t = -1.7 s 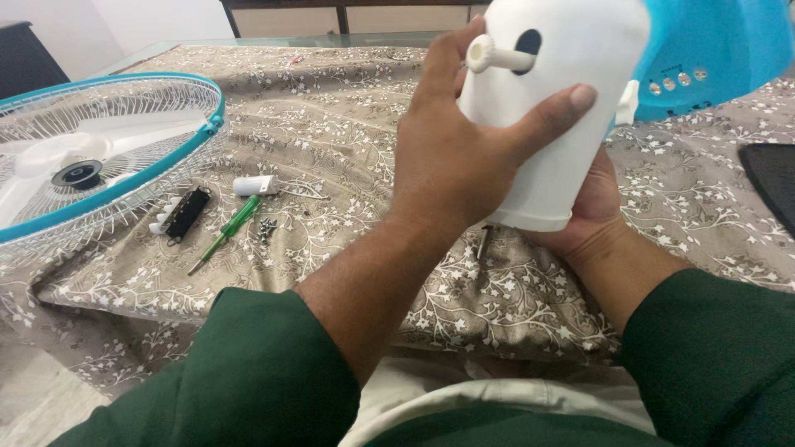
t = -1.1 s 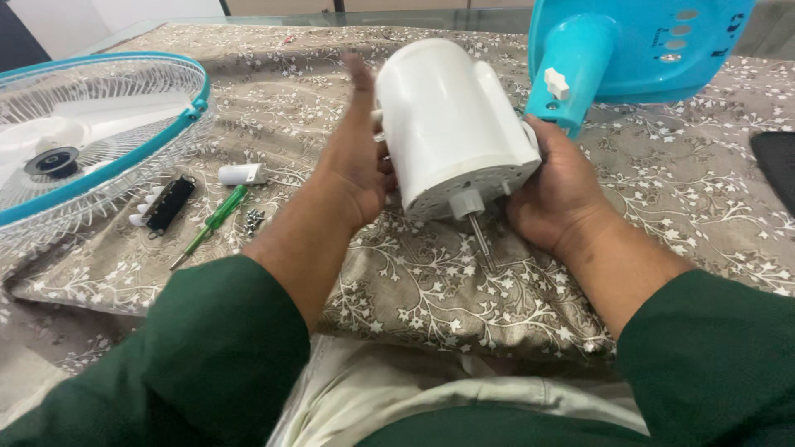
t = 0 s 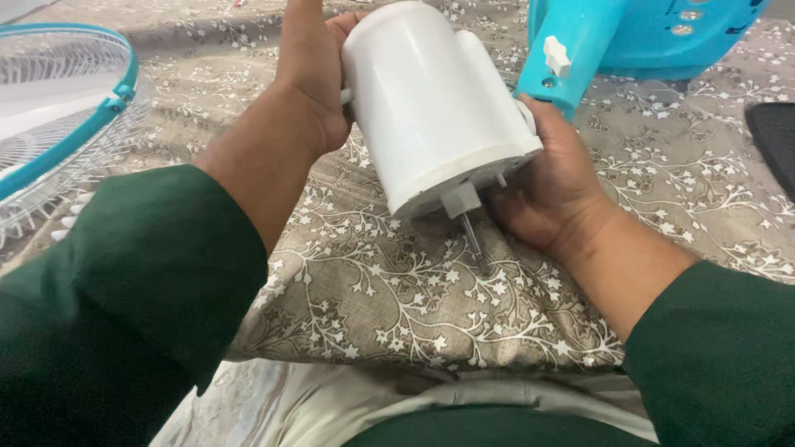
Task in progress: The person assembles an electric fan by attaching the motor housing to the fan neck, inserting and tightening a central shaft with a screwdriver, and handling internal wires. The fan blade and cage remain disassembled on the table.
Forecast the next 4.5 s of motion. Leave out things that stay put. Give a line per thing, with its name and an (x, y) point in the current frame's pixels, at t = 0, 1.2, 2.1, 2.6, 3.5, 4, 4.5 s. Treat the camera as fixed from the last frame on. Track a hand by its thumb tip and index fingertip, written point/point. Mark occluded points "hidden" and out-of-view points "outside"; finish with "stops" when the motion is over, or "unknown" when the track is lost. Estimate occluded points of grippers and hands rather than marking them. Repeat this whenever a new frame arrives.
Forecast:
left hand: outside/(404, 20) (329, 80)/(338, 108) outside/(421, 16) outside/(367, 11) (333, 96)/(334, 102) (327, 103)/(347, 99) (373, 79)/(378, 121)
right hand: (522, 92)/(473, 98) (524, 92)/(481, 90) (527, 98)/(490, 100) (520, 79)/(463, 81) (528, 87)/(475, 93) (531, 87)/(476, 88) (598, 47)/(518, 73)

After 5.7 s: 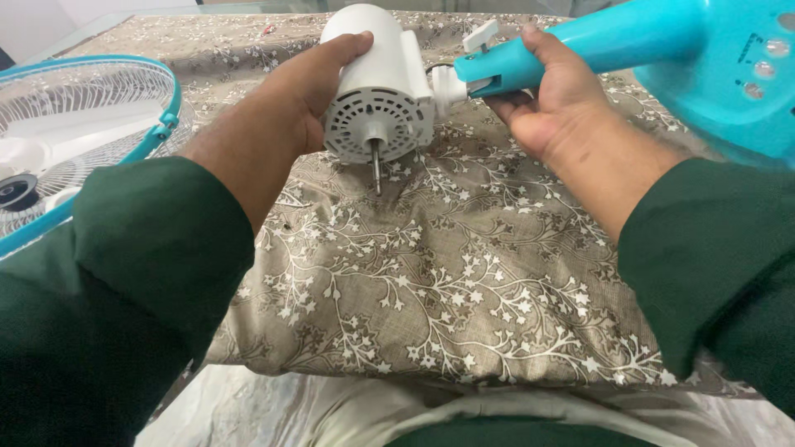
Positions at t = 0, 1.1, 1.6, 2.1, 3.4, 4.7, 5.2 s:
fan body with white motor housing and teal stand: (416, 87) (401, 88) (402, 86) (408, 87) (409, 91) (461, 90) (463, 93)
left hand: (368, 34)/(375, 64) (310, 72)/(320, 85) (300, 65)/(310, 72) (304, 67)/(308, 73) (308, 80)/(309, 74) (430, 115)/(429, 77) (434, 118)/(434, 76)
right hand: (532, 31)/(528, 43) (540, 44)/(517, 70) (525, 56)/(512, 66) (536, 48)/(517, 54) (531, 39)/(523, 58) (467, 69)/(449, 54) (450, 47)/(487, 51)

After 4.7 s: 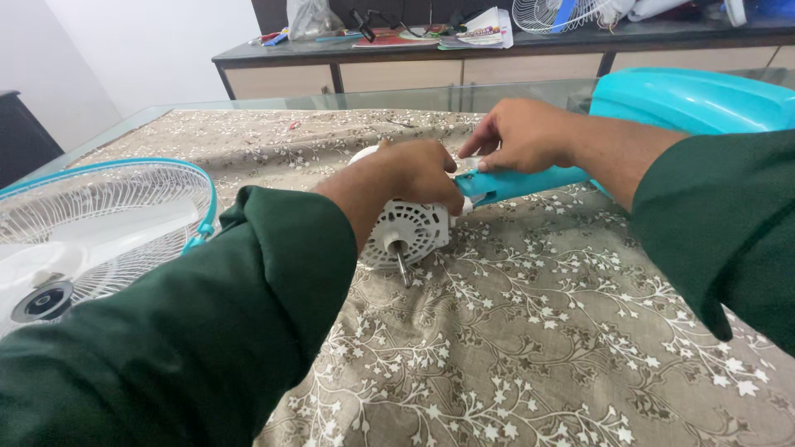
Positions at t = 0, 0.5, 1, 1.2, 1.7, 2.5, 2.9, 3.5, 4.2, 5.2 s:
fan body with white motor housing and teal stand: (478, 189) (480, 189) (476, 191) (476, 189) (475, 190) (476, 191) (479, 195) (478, 192) (453, 206) (453, 206)
left hand: (451, 216)/(446, 176) (455, 219)/(451, 176) (453, 217)/(449, 173) (453, 217)/(448, 173) (453, 213)/(449, 179) (456, 213)/(452, 173) (455, 216)/(453, 180) (456, 212)/(455, 169) (413, 107)/(412, 94) (222, 394)/(214, 376)
right hand: (483, 170)/(464, 155) (465, 149)/(499, 149) (469, 154)/(497, 173) (466, 161)/(478, 154) (484, 164)/(467, 172) (485, 166)/(476, 166) (497, 176)/(472, 182) (502, 174)/(485, 180) (511, 215)/(495, 200) (311, 399)/(309, 371)

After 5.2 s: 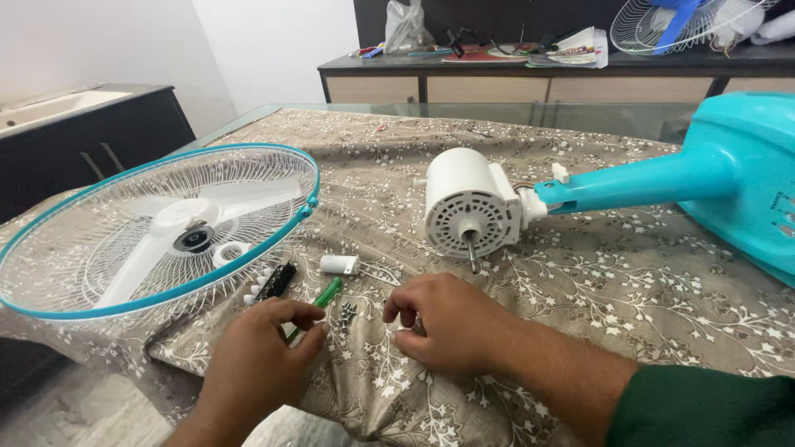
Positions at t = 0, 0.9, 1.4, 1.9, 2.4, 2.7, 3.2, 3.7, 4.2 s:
left hand: (326, 327)/(319, 315) (323, 318)/(322, 305) (344, 326)/(346, 310) (350, 326)/(350, 317) (337, 324)/(330, 319) (338, 331)/(335, 318) (341, 327)/(337, 317) (334, 318)/(331, 311) (334, 311)/(326, 307)
right hand: (397, 342)/(396, 322) (374, 336)/(367, 317) (371, 341)/(369, 328) (370, 320)/(381, 319) (372, 339)/(362, 333) (383, 317)/(376, 317) (363, 343)/(364, 324) (360, 343)/(382, 332) (373, 343)/(369, 337)

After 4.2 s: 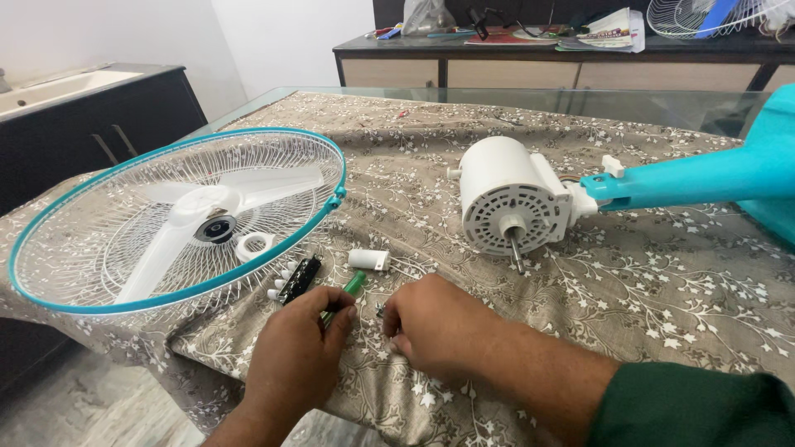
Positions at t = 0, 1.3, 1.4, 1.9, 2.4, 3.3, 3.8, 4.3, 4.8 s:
fan body with white motor housing and teal stand: (579, 199) (579, 199) (579, 199) (579, 199) (579, 199) (590, 187) (667, 157) (632, 205) (629, 208)
small metal screw: (383, 318) (383, 290) (380, 295) (449, 298) (681, 283) hidden hidden outside (682, 226)
left hand: (358, 311)/(348, 305) (379, 292)/(392, 288) (379, 294)/(395, 286) (427, 270)/(439, 247) (491, 299)/(507, 260) (517, 198)/(519, 201) (575, 113)/(569, 133) (570, 131)/(564, 160) (597, 137)/(581, 158)
right hand: (399, 346)/(395, 339) (390, 294)/(388, 297) (391, 299)/(390, 298) (459, 296)/(441, 307) (695, 286)/(677, 296) outside outside outside (702, 227)/(682, 233)

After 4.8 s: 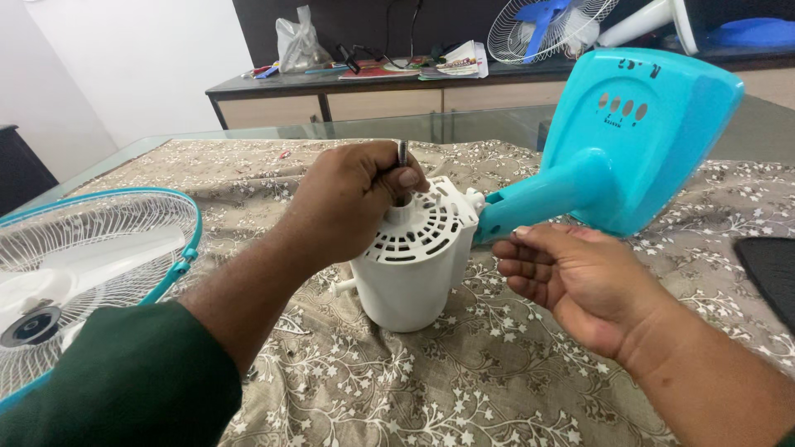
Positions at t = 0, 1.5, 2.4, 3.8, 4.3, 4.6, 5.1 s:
fan body with white motor housing and teal stand: (453, 230) (422, 264) (415, 264) stops
small metal screw: (515, 232) (438, 211) (431, 234) stops
left hand: (418, 169)/(414, 188) (427, 166)/(433, 187) (427, 166)/(439, 182) stops
right hand: (529, 231)/(518, 237) (441, 217)/(443, 211) (441, 242)/(446, 236) (452, 239)/(441, 230) (453, 251)/(446, 241) (458, 259)/(447, 249) (456, 252)/(447, 244)

